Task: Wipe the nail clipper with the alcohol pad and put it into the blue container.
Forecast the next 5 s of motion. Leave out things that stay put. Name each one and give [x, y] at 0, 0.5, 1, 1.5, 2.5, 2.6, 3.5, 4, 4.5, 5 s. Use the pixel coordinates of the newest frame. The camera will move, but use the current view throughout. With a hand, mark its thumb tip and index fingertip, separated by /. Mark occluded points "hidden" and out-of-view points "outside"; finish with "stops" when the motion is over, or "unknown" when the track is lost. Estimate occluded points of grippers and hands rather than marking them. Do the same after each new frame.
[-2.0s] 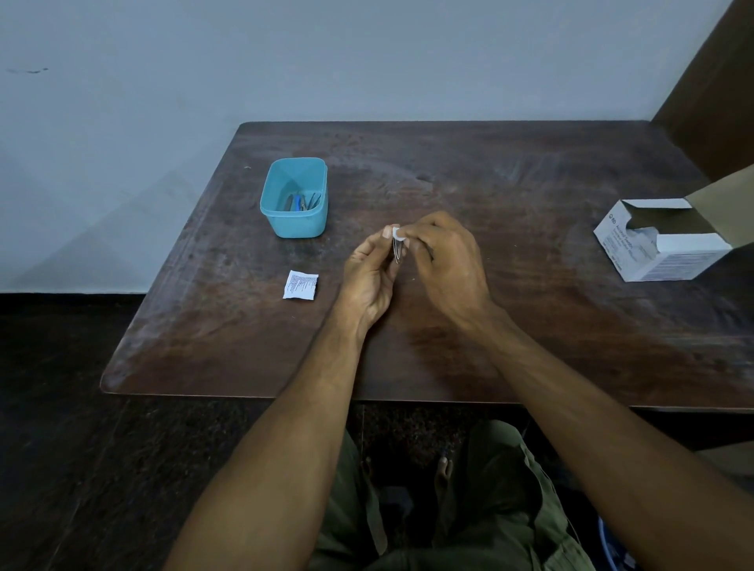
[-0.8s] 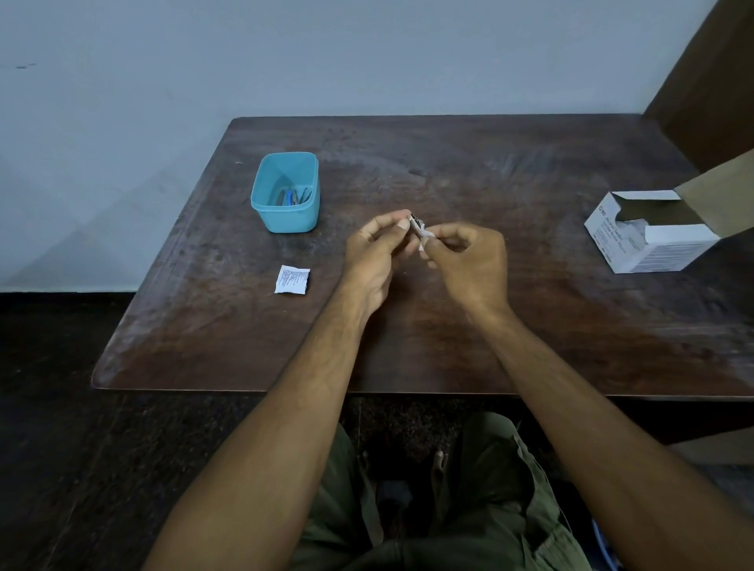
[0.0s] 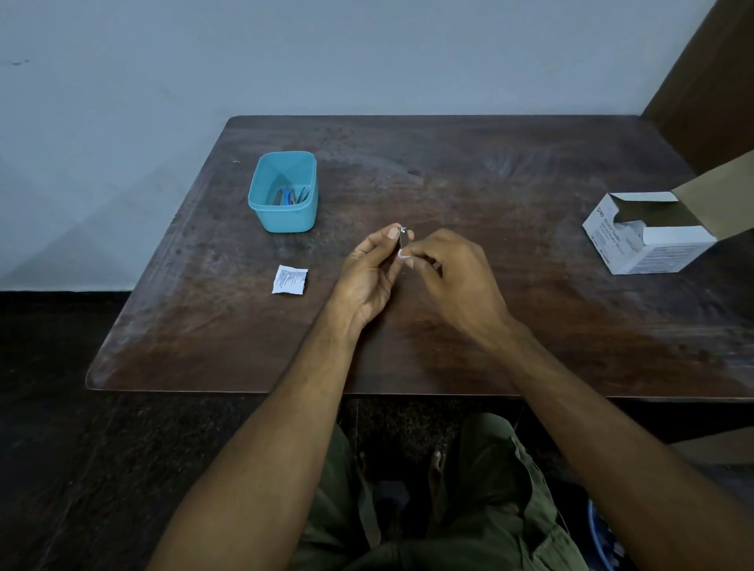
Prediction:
small white alcohol pad: [403, 254] [405, 245] [402, 239] [407, 231] [404, 257] [410, 254] [431, 248] [422, 254] [414, 229] [406, 231]
left hand: [396, 233]/[401, 228] [397, 238]/[401, 234] [395, 238]/[400, 233] [400, 241]/[405, 236] [394, 238]/[402, 234] [396, 239]/[402, 234] [401, 238]/[402, 235] [408, 245]/[411, 236] stops
right hand: [410, 258]/[400, 251] [415, 248]/[403, 246] [410, 240]/[399, 238] [417, 234]/[403, 232] [415, 258]/[402, 253] [418, 252]/[405, 246] [438, 243]/[431, 236] [419, 257]/[420, 247] [422, 231]/[411, 223] [418, 234]/[410, 236]

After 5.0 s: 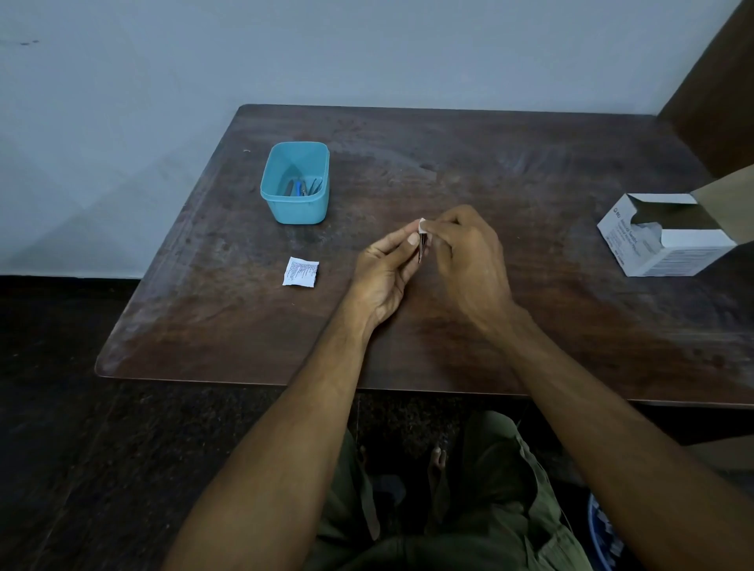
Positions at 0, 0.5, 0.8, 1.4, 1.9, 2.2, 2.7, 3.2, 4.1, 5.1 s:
small white alcohol pad: [422, 226] [418, 246] [420, 232] [419, 259] [433, 260] [430, 260] [429, 214] [430, 226] [430, 247] [426, 259]
left hand: [418, 241]/[426, 224] [414, 238]/[420, 222] [415, 239]/[420, 223] [415, 238]/[420, 223] [416, 240]/[422, 220] [418, 233]/[428, 222] [421, 222]/[433, 219] stops
right hand: [435, 229]/[426, 231] [427, 246]/[418, 248] [431, 234]/[420, 233] [426, 259]/[416, 249] [432, 259]/[436, 252] [431, 260]/[431, 252] [437, 216]/[424, 209] [443, 223]/[426, 218] [441, 244]/[424, 239] [440, 258]/[423, 253]

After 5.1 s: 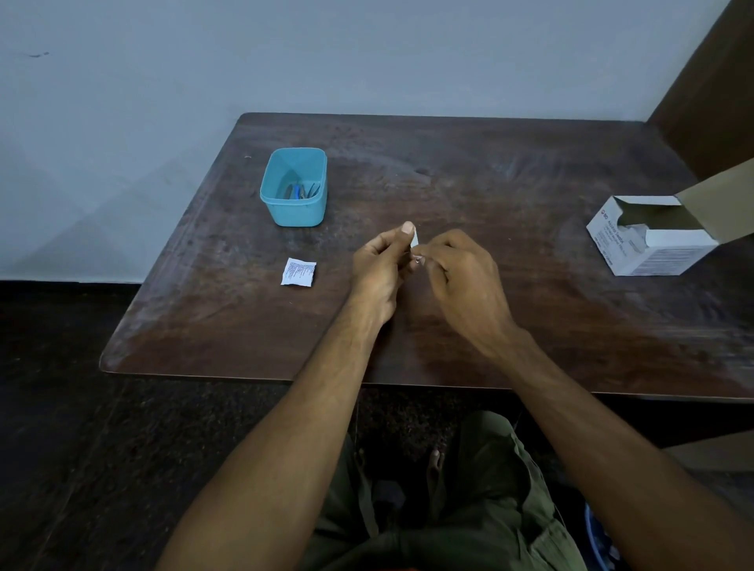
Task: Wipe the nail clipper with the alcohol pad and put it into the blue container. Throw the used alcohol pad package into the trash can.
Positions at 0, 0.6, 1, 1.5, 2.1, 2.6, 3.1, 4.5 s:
metal nail clipper: [415, 244] [418, 249] [390, 229] [295, 159] hidden hidden hidden hidden
small white alcohol pad: [418, 258] [426, 251] [418, 244] [395, 219] [402, 228] [392, 233] [339, 250] [344, 262]
printed alcohol pad package: [298, 272] [298, 272] [298, 272] [298, 272] [298, 272] [298, 272] [304, 276] [335, 255]
left hand: [413, 228]/[416, 238] [418, 247]/[418, 234] [388, 225]/[385, 221] [287, 158]/[288, 161] [306, 181]/[288, 166] [295, 148]/[295, 156] [301, 271]/[292, 263] [333, 260]/[332, 249]
right hand: [432, 257]/[415, 252] [420, 251]/[418, 244] [416, 241]/[416, 234] [395, 216]/[391, 208] [401, 224]/[398, 219] [391, 229]/[389, 225] [339, 247]/[337, 243] [336, 251]/[349, 230]

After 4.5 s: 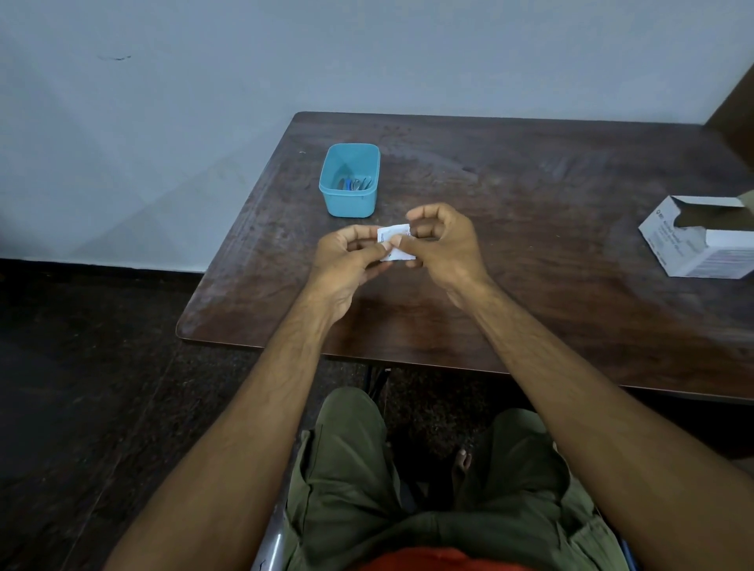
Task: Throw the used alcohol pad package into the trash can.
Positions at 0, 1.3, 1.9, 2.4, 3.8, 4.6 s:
printed alcohol pad package: [395, 240] [433, 259] [448, 261] [486, 267] outside hidden
left hand: [391, 246]/[389, 235] [423, 256]/[421, 243] [437, 263]/[437, 254] [486, 269]/[481, 269] outside [747, 559]/outside
right hand: [394, 238]/[407, 218] [438, 248]/[435, 248] [447, 260]/[448, 254] [491, 272]/[484, 272] outside outside

